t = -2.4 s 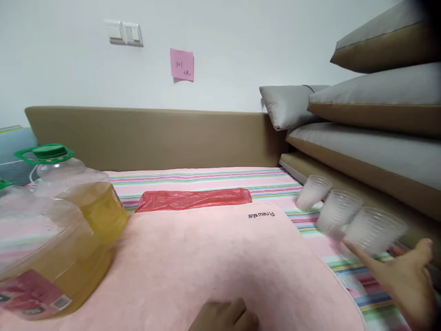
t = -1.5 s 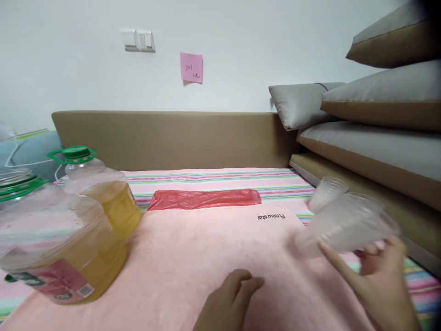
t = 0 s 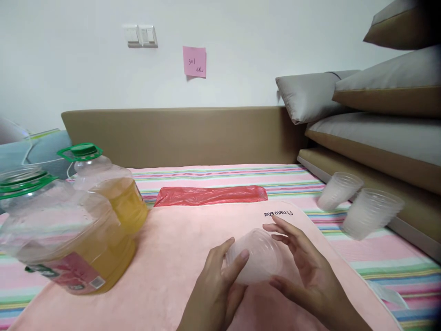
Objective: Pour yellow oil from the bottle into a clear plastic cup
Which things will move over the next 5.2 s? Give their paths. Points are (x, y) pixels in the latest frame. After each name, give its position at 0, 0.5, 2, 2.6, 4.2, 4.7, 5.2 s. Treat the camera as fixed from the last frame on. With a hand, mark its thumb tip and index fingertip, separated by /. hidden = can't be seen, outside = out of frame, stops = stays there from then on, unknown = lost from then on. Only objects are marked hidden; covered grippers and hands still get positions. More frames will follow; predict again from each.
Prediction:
stack of clear plastic cups: (254, 258) (248, 257) hidden (261, 279) hidden hidden (410, 248)
single clear plastic cup: (277, 258) (288, 240) (235, 259) stops
right hand: (270, 272)/(276, 222) (320, 243)/(333, 205) (252, 280)/(264, 230) (262, 321)/(263, 236) unknown

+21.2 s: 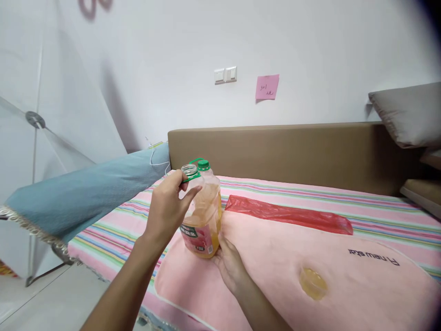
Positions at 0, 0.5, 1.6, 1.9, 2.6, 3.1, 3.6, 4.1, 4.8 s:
single clear plastic cup: (314, 279) (314, 279) (314, 279) (314, 279) (313, 270) (329, 255) (379, 238) (399, 242) (398, 241)
uncapped oil bottle with pink label: (201, 216) (195, 220) (211, 217) stops
left hand: (197, 187)/(185, 192) (194, 191)/(182, 197) (288, 231)/(287, 241) (291, 250)/(298, 249) (292, 267)/(301, 258) (303, 262)/(301, 259) (311, 269)/(313, 282) (313, 275)/(314, 287) (314, 276)/(316, 289)
right hand: (220, 231)/(211, 228) (211, 233)/(205, 239) (347, 244)/(345, 245) (326, 288)/(332, 260) (321, 279)/(325, 257) (334, 260)/(346, 248) (377, 233)/(402, 231) (386, 231)/(416, 233) (394, 235)/(428, 235)

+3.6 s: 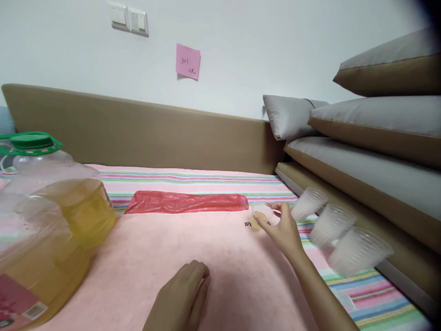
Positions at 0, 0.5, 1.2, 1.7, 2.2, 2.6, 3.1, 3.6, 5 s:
single clear plastic cup: (260, 217) (270, 216) stops
left hand: (205, 275)/(208, 288) (207, 280)/(209, 291) (208, 281)/(210, 294) (208, 284)/(210, 294) (208, 283)/(210, 294) (211, 284)/(212, 298) (215, 281)/(208, 299) (226, 303)/(222, 322) (225, 314)/(242, 304)
right hand: (258, 215)/(271, 209) (264, 210)/(278, 207) (268, 211)/(283, 206) (268, 211)/(282, 204) (266, 212)/(282, 204) (277, 209)/(288, 203) (243, 257)/(255, 274) (282, 256)/(274, 268) (344, 250)/(388, 249)

